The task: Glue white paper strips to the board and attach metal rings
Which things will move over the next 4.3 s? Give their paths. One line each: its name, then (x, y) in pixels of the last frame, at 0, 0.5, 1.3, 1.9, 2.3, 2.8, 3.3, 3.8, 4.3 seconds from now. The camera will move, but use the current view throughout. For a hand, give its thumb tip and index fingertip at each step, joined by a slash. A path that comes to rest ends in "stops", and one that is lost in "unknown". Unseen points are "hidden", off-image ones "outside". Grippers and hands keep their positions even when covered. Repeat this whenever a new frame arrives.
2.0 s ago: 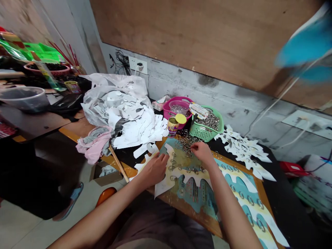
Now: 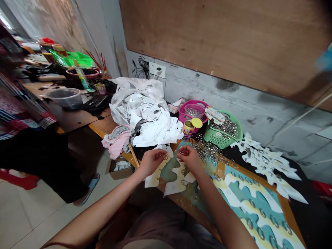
small metal ring: (176, 155) (171, 157) (168, 159) (165, 161) stops
left hand: (166, 156)/(167, 154) (161, 156)/(164, 154) (167, 160)/(164, 155) (160, 158)/(162, 156) (161, 165)/(161, 162) (151, 179)/(151, 181) (156, 192)/(158, 186) (151, 200)/(154, 190) (155, 215)/(146, 219)
right hand: (176, 154)/(179, 152) (174, 160)/(173, 158) (170, 162)/(169, 158) (168, 164)/(166, 162) (169, 164)/(166, 165) (190, 153)/(188, 154) (209, 155)/(207, 155) (229, 156)/(225, 155) (235, 157)/(237, 156)

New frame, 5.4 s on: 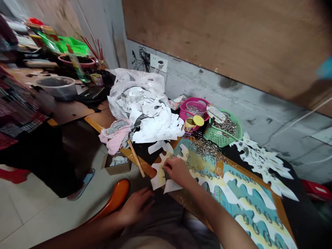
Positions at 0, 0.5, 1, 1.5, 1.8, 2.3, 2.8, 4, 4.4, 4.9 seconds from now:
white notched paper strip with rings: (259, 234) (259, 234) (259, 234) (259, 234) (259, 234) (259, 234) (259, 234) (259, 234) (274, 245) (252, 233)
small metal ring: hidden hidden (198, 142) (190, 140) (181, 154) (164, 177) (163, 174) stops
right hand: (166, 166)/(165, 168) (167, 165)/(166, 167) (197, 140)/(198, 139) (189, 139)/(192, 142) (182, 152)/(185, 159) (168, 178)/(165, 178) (182, 181)/(179, 181) outside outside (257, 232)/(252, 225)

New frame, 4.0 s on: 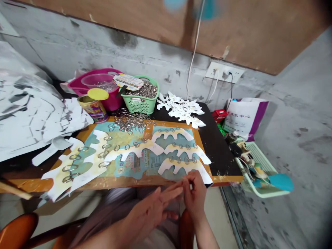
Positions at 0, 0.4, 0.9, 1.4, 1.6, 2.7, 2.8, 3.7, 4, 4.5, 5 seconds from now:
white notched paper strip with rings: (185, 166) (185, 166) (171, 169) (173, 171) (174, 171) (177, 172) (176, 172) (175, 173) stops
left hand: (161, 189)/(182, 190) (166, 168)/(163, 167) (156, 171)/(156, 166) (155, 173)/(156, 167) (155, 174)/(156, 169) (156, 182)/(157, 165) (154, 175)/(159, 164) (155, 174)/(156, 180) (155, 174)/(155, 179) (156, 174)/(160, 175) (156, 176)/(160, 177)
right hand: (185, 178)/(185, 184) (193, 174)/(189, 182) (170, 166)/(166, 164) (180, 163)/(171, 158) (185, 157)/(181, 152) (163, 172)/(160, 175) (162, 172)/(160, 175) (162, 173)/(157, 173) (160, 172)/(160, 175) (166, 178)/(162, 177) (168, 185)/(162, 174)

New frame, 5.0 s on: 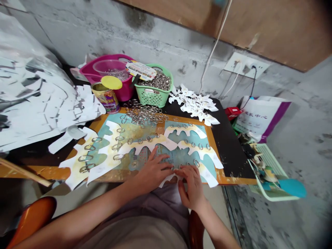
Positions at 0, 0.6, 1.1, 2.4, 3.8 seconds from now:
white notched paper strip with rings: (187, 172) (188, 172) (189, 172) (185, 174) (146, 163)
left hand: (170, 172)/(174, 174) (168, 166)/(178, 166) (159, 168)/(168, 164) (164, 182)/(170, 177) (138, 154)/(132, 166)
right hand: (182, 183)/(178, 171) (180, 184)/(178, 172) (179, 181)/(176, 172) (189, 171)/(185, 165) (144, 158)/(150, 163)

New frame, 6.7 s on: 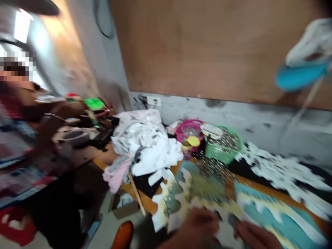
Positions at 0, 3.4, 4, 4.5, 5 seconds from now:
white notched paper strip with rings: (226, 232) outside outside outside outside
left hand: (221, 222)/(221, 220) (231, 211)/(229, 210) (246, 243)/(232, 236) outside outside
right hand: (228, 204)/(228, 199) (261, 240)/(257, 248) (261, 245)/(258, 247) outside outside

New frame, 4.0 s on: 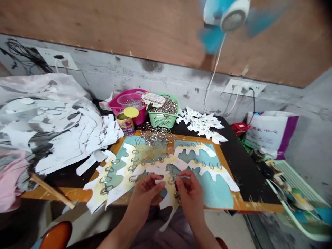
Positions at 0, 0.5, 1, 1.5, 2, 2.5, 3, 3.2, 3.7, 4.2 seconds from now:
white notched paper strip with rings: (170, 194) (169, 190) (192, 194) (184, 188) (193, 193) (193, 194) (192, 195) stops
left hand: (166, 181)/(161, 182) (165, 185)/(158, 191) (168, 231)/(160, 224) (167, 190)/(171, 189) (178, 189)/(184, 182) (180, 189)/(183, 193) (180, 190)/(184, 193) stops
right hand: (177, 177)/(177, 178) (175, 187)/(172, 183) (196, 190)/(192, 195) (190, 185)/(186, 188) (186, 189)/(183, 190) (192, 195)/(185, 190) (191, 196)/(186, 196) (192, 196)/(187, 193) (189, 192)/(186, 193) (195, 200)/(188, 198)

